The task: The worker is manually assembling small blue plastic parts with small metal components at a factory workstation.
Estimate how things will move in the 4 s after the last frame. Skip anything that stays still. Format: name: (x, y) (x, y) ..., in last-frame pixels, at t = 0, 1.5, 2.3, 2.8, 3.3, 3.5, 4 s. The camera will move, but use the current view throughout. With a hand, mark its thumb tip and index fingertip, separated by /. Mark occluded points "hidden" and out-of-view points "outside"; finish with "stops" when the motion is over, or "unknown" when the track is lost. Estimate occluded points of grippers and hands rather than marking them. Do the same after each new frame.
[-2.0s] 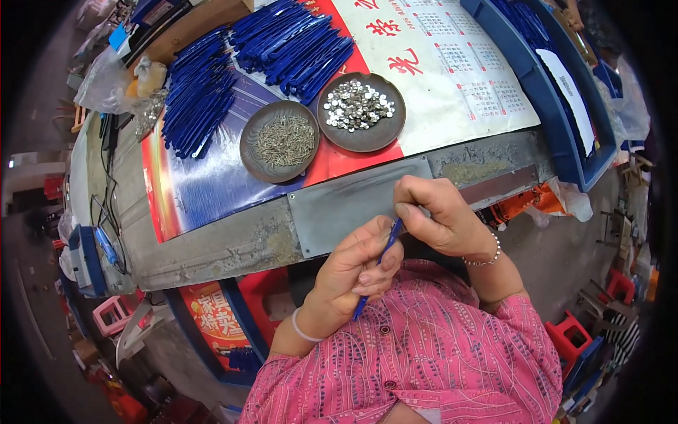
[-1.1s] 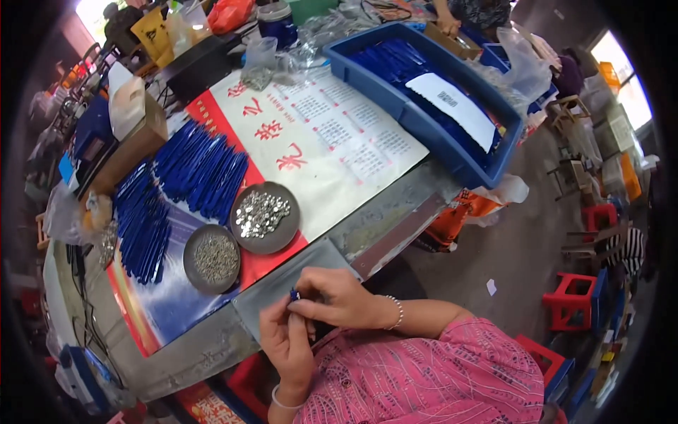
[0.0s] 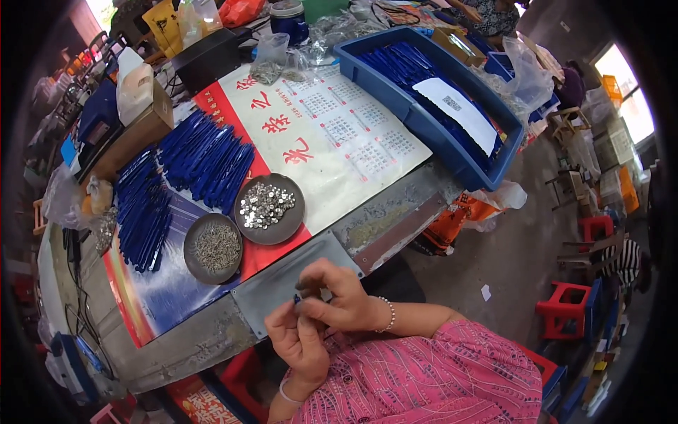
blue plastic stick: (297, 302) (304, 307) (306, 306) (303, 305) (304, 303) (304, 310) (307, 311)
right hand: (295, 303)/(303, 289) (300, 310)/(304, 303) (308, 300)/(310, 299) (302, 306)/(305, 301) (293, 311)/(302, 300) (300, 308)/(306, 303) (303, 314)/(306, 308)

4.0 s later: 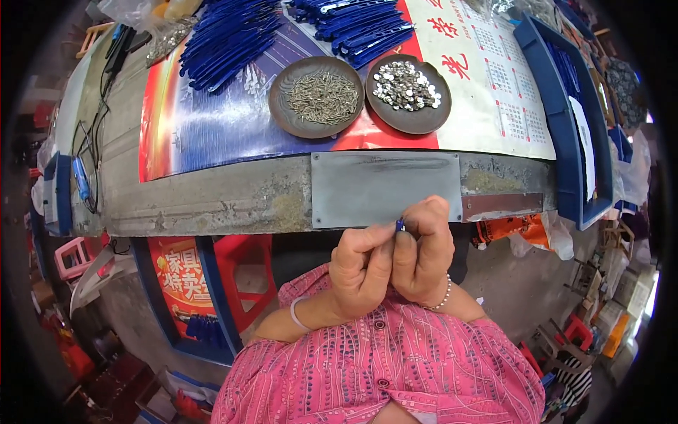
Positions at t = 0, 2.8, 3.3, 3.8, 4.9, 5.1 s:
blue plastic stick: hidden hidden hidden hidden (218, 111) (248, 104)
right hand: (392, 228)/(403, 223) (340, 281)/(335, 266) (335, 278)/(330, 263) (361, 263)/(361, 251) (390, 166)/(385, 150) (343, 120)/(340, 106)

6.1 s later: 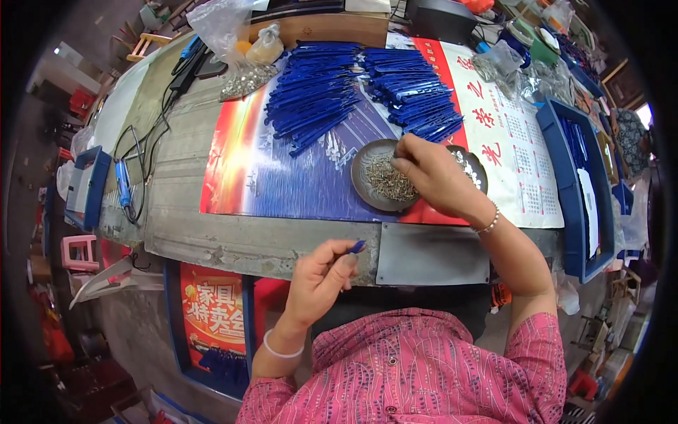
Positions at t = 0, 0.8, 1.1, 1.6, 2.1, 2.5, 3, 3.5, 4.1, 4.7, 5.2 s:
blue plastic stick: (351, 250) (387, 282) (381, 284) (383, 286) (403, 281) (418, 277) (409, 277) (417, 263) (432, 276) (428, 272) (432, 270)
left hand: (350, 258)/(357, 245) (396, 287)/(404, 279) (394, 292)/(406, 285) (395, 293)/(404, 285) (397, 290)/(413, 273) (415, 284)/(425, 270) (409, 280)/(416, 266) (414, 274)/(419, 256) (425, 292)/(432, 268) (419, 289)/(423, 269) (424, 291)/(428, 271)
right hand: (397, 163)/(406, 158) (425, 273)/(426, 272) (425, 278)/(427, 276) (423, 289)/(430, 277) (428, 293)/(434, 281) (461, 216)/(462, 194) (457, 216)/(460, 209) (445, 279)/(453, 274) (434, 285)/(443, 281) (428, 275)/(434, 267) (425, 276)/(436, 271)

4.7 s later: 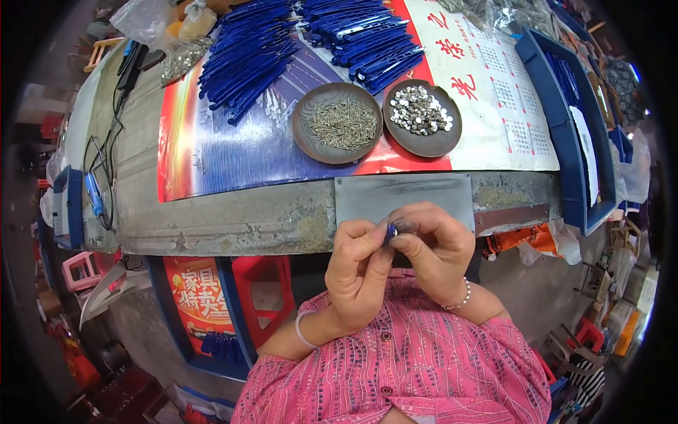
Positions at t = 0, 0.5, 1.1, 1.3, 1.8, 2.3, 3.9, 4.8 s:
blue plastic stick: (391, 233) (394, 230) (410, 233) (407, 234) (413, 242) (419, 250) hidden (428, 225)
left hand: (385, 253)/(382, 230) (390, 255)/(388, 233) (403, 259)/(404, 234) (398, 255)/(403, 231) (401, 260)/(393, 235) (413, 264)/(411, 250) (422, 191)/(435, 185) (413, 251)/(415, 222)
right hand: (391, 237)/(398, 227) (385, 239)/(399, 232) (393, 237)/(412, 235) (387, 242)/(410, 241) (405, 221)/(455, 162) (430, 243)/(486, 192) (476, 212)/(483, 209) (418, 228)/(428, 224)

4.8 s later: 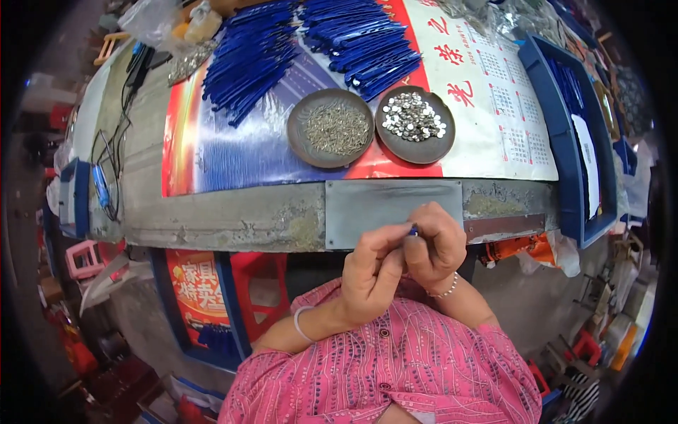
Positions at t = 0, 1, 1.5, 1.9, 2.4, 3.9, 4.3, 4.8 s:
blue plastic stick: (413, 231) (404, 236) (398, 239) (398, 234) (395, 243) (273, 267) (205, 330) (211, 330)
left hand: (398, 255)/(400, 227) (393, 257)/(394, 235) (388, 257)/(389, 234) (386, 253)/(385, 230) (386, 265)/(384, 246) (270, 280)/(263, 265) (204, 331)/(202, 328) (206, 332)/(204, 326)
right hand: (403, 233)/(413, 230) (397, 238)/(409, 233) (393, 241)/(405, 232) (393, 239)/(401, 235) (385, 242)/(397, 240) (348, 229)/(346, 239) (323, 257)/(320, 254) (329, 270)/(325, 264)

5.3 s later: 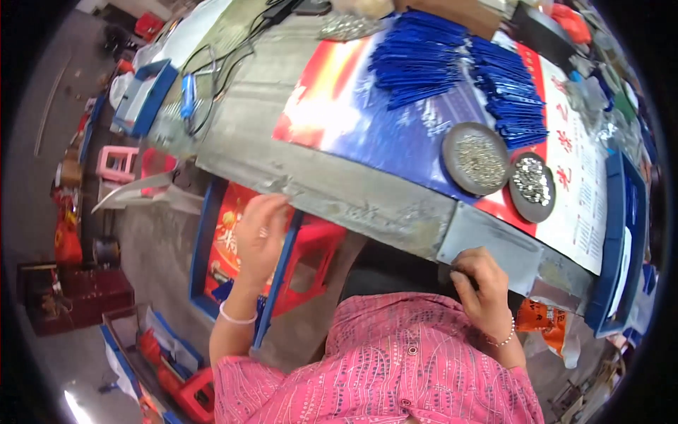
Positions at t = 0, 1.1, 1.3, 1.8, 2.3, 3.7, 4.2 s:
blue plastic stick: hidden (426, 87) (422, 108) (435, 250) (442, 249) (454, 279) (452, 276)
left hand: (279, 214)/(285, 200) (418, 90)/(414, 88) (418, 114)/(417, 112) (430, 259)/(440, 249) (434, 260)/(443, 238) (450, 287)/(470, 279) (448, 288)/(468, 276)
right hand: (457, 275)/(463, 268) (498, 268)/(506, 267) (519, 254)/(525, 246) (490, 165)/(491, 155) (497, 147)/(503, 148) (488, 283)/(491, 278) (486, 287)/(489, 279)

